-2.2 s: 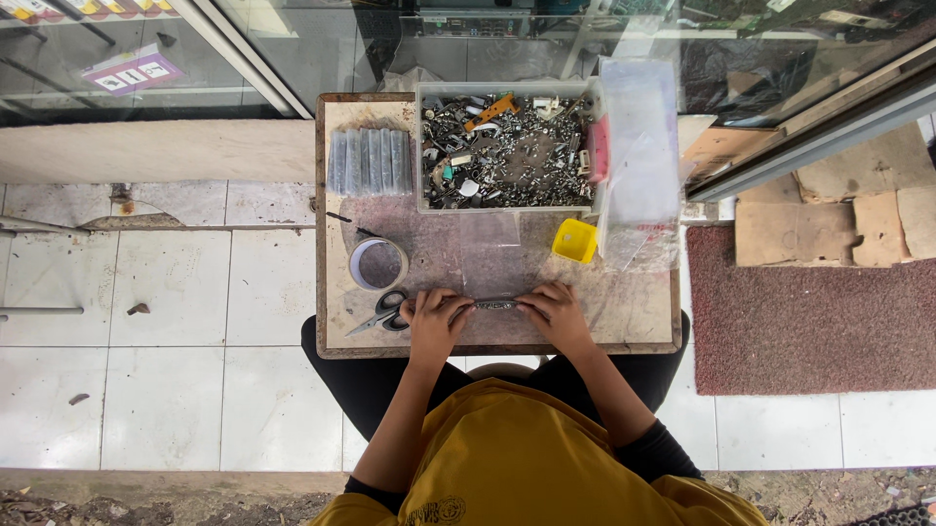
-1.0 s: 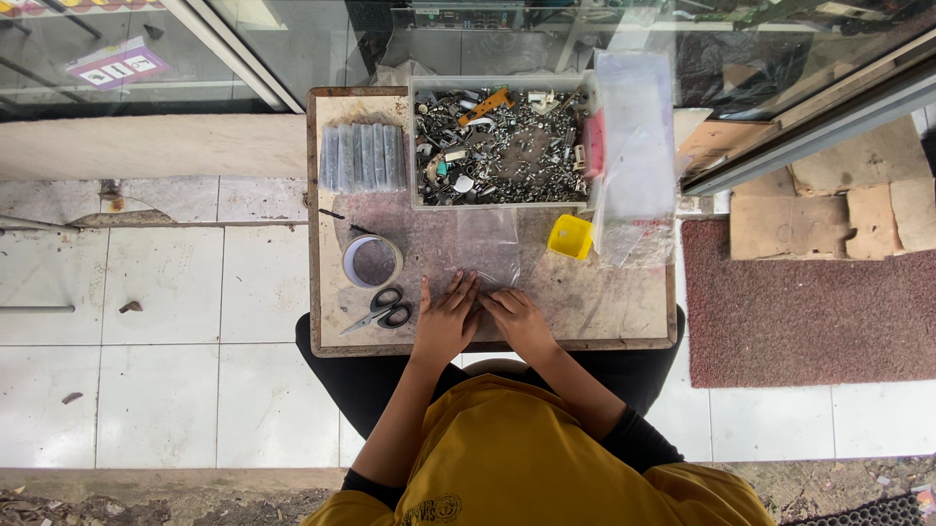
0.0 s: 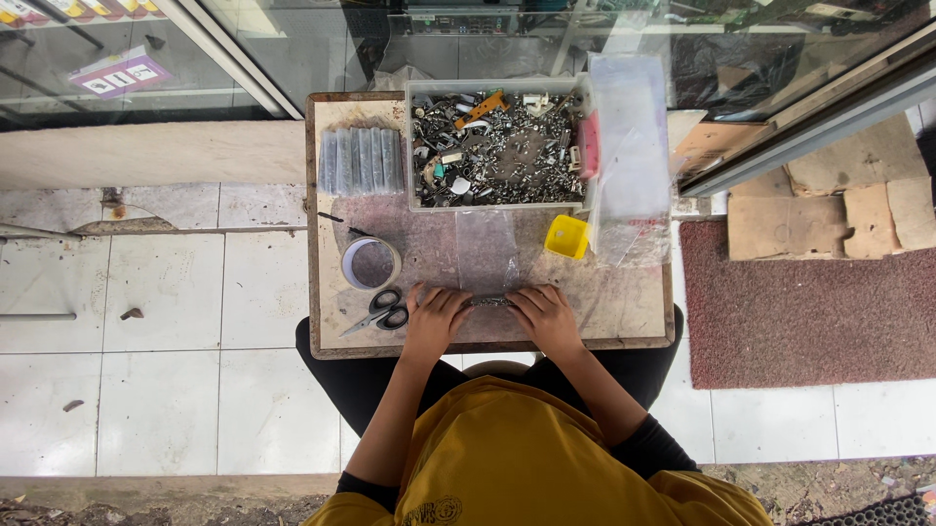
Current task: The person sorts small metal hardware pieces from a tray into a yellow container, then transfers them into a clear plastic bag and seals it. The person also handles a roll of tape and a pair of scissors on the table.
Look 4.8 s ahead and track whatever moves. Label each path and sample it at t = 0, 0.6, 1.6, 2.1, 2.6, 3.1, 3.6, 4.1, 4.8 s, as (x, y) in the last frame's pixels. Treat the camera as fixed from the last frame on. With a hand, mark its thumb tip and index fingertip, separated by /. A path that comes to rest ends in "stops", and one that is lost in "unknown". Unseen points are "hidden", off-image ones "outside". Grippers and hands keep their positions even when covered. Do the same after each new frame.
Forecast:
right hand: (509, 307)/(506, 295) (513, 290)/(521, 293) (494, 303)/(490, 296) (512, 298)/(509, 288) (514, 287)/(512, 281) (499, 296)/(497, 290) (498, 298)/(497, 287) (501, 293)/(498, 286) (504, 285)/(504, 281)

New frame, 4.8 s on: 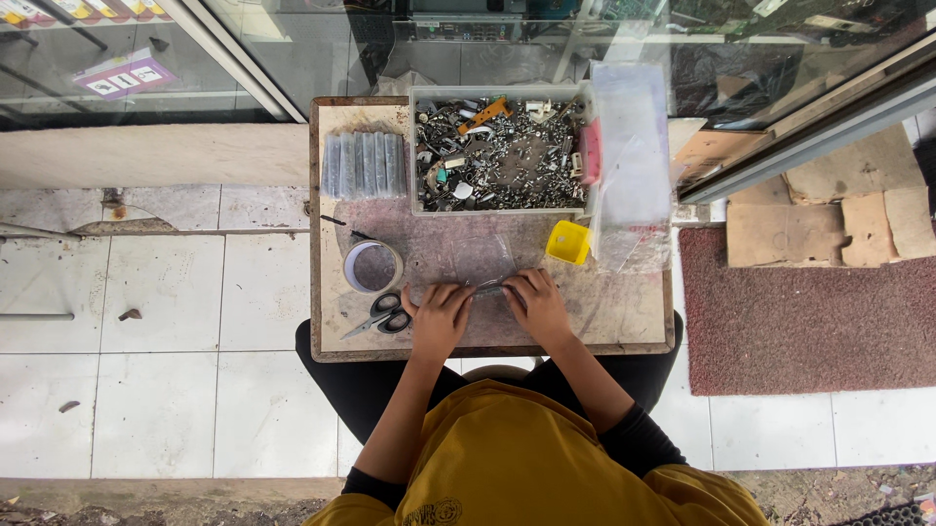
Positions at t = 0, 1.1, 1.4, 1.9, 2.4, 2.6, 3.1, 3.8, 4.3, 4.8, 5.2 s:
left hand: (473, 299)/(478, 288) (473, 294)/(469, 288) (474, 293)/(472, 288) (466, 285)/(463, 288) (475, 277)/(462, 277) (478, 290)/(469, 281) (475, 292)/(469, 273) (477, 286)/(470, 284) (477, 289)/(475, 277) (476, 281)/(473, 269) (474, 276)/(473, 264)
right hand: (504, 288)/(505, 284) (497, 294)/(498, 284) (503, 291)/(505, 284) (520, 278)/(528, 279) (493, 291)/(489, 286) (490, 292)/(487, 284) (487, 285)/(486, 276) (501, 279)/(497, 276) (501, 272)/(491, 265) (495, 274)/(494, 271) (495, 268)/(490, 261)

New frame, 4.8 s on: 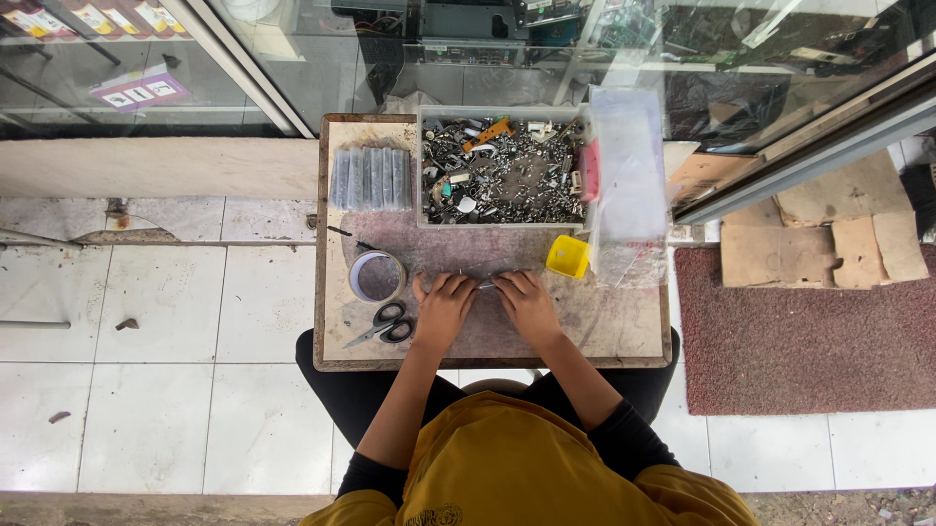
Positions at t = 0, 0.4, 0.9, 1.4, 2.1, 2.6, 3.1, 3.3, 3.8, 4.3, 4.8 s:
left hand: (479, 293)/(477, 281) (478, 288)/(477, 276) (478, 287)/(474, 280) (474, 287)/(473, 282) (479, 295)/(480, 289) (479, 298)/(477, 293) (474, 297)/(477, 295) (478, 296)/(481, 304) (478, 296)/(469, 296) (473, 290)/(466, 288) (472, 289)/(466, 287)
right hand: (498, 285)/(497, 283) (498, 280)/(493, 274) (496, 277)/(498, 269) (494, 284)/(492, 280) (495, 289)/(494, 288) (495, 297)/(495, 294) (497, 288)/(499, 286) (549, 254)/(549, 247) (604, 197)/(609, 197) (598, 206)/(607, 206) (604, 205)/(611, 205)

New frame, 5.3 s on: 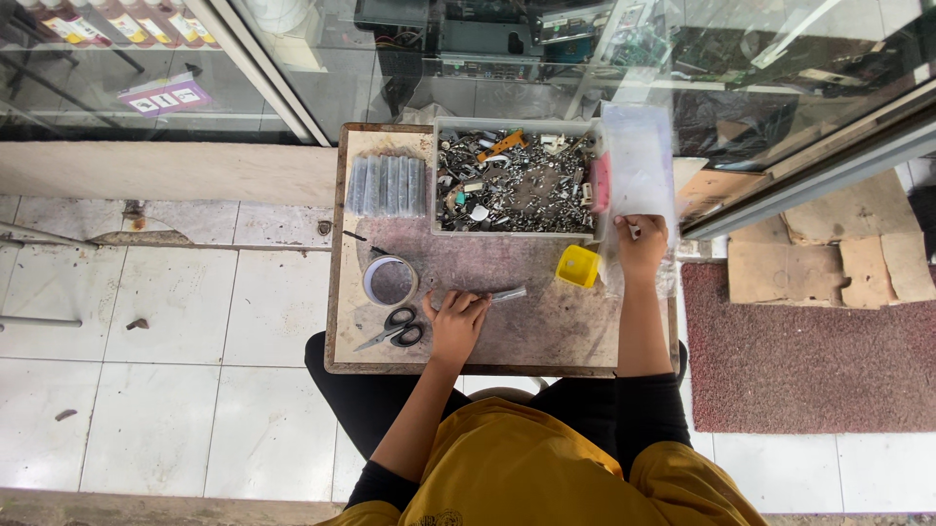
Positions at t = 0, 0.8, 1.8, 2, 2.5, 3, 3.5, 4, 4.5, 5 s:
left hand: (482, 295)/(473, 295) (489, 303)/(488, 308) (486, 304)/(483, 300) (490, 306)/(487, 302) (491, 304)/(480, 305) (488, 304)/(483, 294) (490, 303)/(488, 298) (493, 295)/(494, 294) (496, 294)/(495, 287) (493, 288)/(495, 284)
right hand: (618, 219)/(625, 221) (570, 252)/(568, 248) (498, 297)/(498, 292) (504, 286)/(503, 283) (504, 288)/(503, 284) (499, 296)/(503, 295) (499, 304)/(502, 304) (501, 303)/(502, 296) (496, 309)/(497, 295) (496, 316)/(491, 314)

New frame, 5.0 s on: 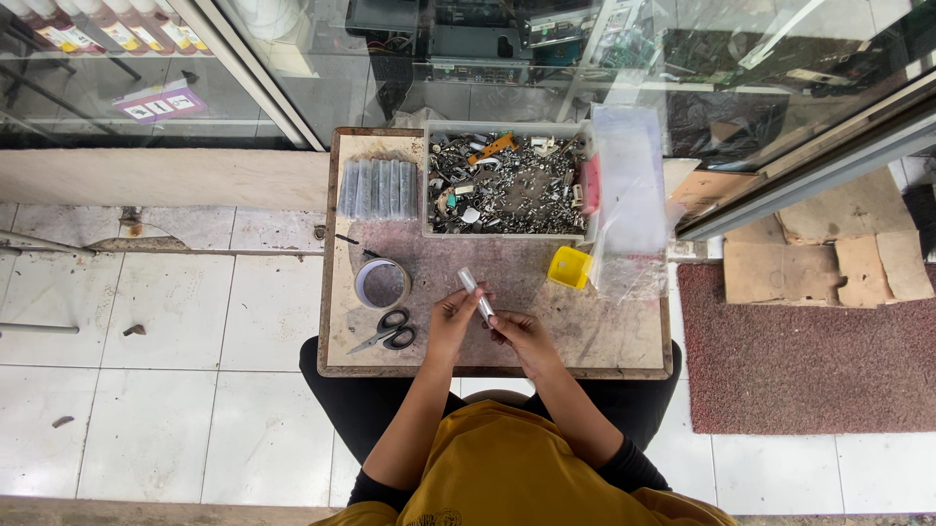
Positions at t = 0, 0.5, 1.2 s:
clear plastic bag of small metal parts: (477, 297) (387, 204) (382, 183)
left hand: (485, 289)/(489, 286) (397, 218)/(389, 213) (383, 182)/(370, 151)
right hand: (490, 318)/(485, 316) (498, 324)/(486, 340) (503, 339)/(499, 363)

